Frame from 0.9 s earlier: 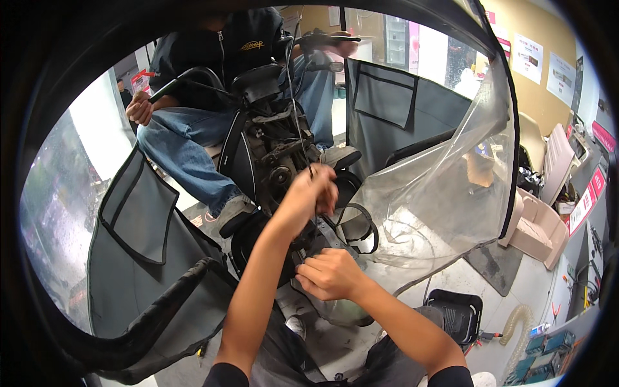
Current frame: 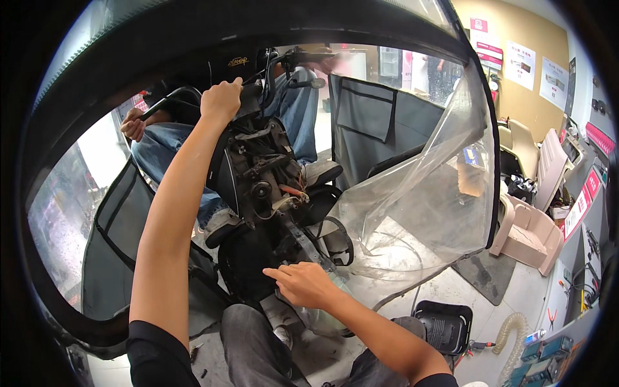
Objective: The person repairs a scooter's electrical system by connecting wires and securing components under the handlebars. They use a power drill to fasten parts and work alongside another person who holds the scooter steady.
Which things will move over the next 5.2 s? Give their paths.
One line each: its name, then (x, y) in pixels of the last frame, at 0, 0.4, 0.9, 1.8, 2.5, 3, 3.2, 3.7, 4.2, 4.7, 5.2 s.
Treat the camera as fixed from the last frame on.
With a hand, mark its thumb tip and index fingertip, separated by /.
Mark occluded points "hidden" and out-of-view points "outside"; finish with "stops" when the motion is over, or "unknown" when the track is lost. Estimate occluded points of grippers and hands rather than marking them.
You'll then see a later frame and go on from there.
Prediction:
red cordless drill: hidden hidden hidden outside outside outside outside outside (366, 378) (342, 355) (354, 357)
thin black cable: (253, 77) (280, 102) (292, 164) hidden hidden hidden hidden (259, 136) stops
left hand: (241, 87)/(235, 87) (284, 125)/(279, 126) (304, 217)/(306, 227) outside outside outside outside outside (281, 356)/(279, 346) (288, 337)/(295, 335) (299, 338)/(300, 329)
right hand: (281, 284)/(268, 270) (282, 281)/(274, 271) (314, 257)/(311, 256) (306, 258)/(302, 258) (317, 269)/(315, 266) (279, 311)/(271, 307) (253, 385)/(228, 362) outside (325, 385)/(333, 366) (319, 373)/(324, 357) (329, 371)/(332, 365)

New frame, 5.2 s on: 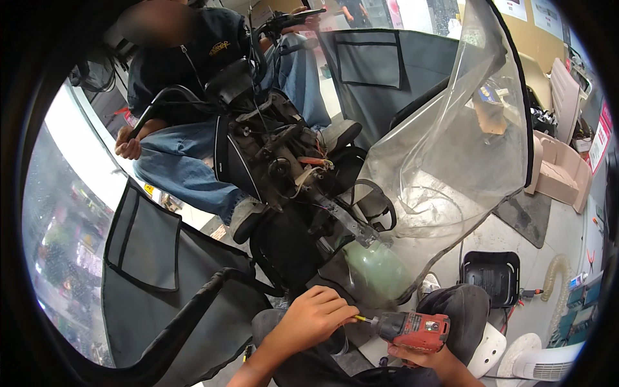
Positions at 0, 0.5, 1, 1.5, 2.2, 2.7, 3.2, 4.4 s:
red cordless drill: (414, 331) (416, 330) (404, 329) (371, 286) (362, 295) (368, 299) (375, 298) (367, 346)
left hand: (352, 323)/(353, 313) (347, 316)/(345, 310) (338, 304)/(339, 299) (322, 298)/(315, 292) (322, 281)/(317, 275) (320, 281)/(318, 274) (324, 285)/(323, 278) outside/(264, 377)
right hand: (389, 352)/(392, 344) (397, 350)/(387, 345) (381, 351)/(379, 341) (372, 320)/(366, 300) (379, 301)/(367, 281) (383, 302)/(369, 280) (379, 308)/(370, 292) (395, 340)/(392, 327)

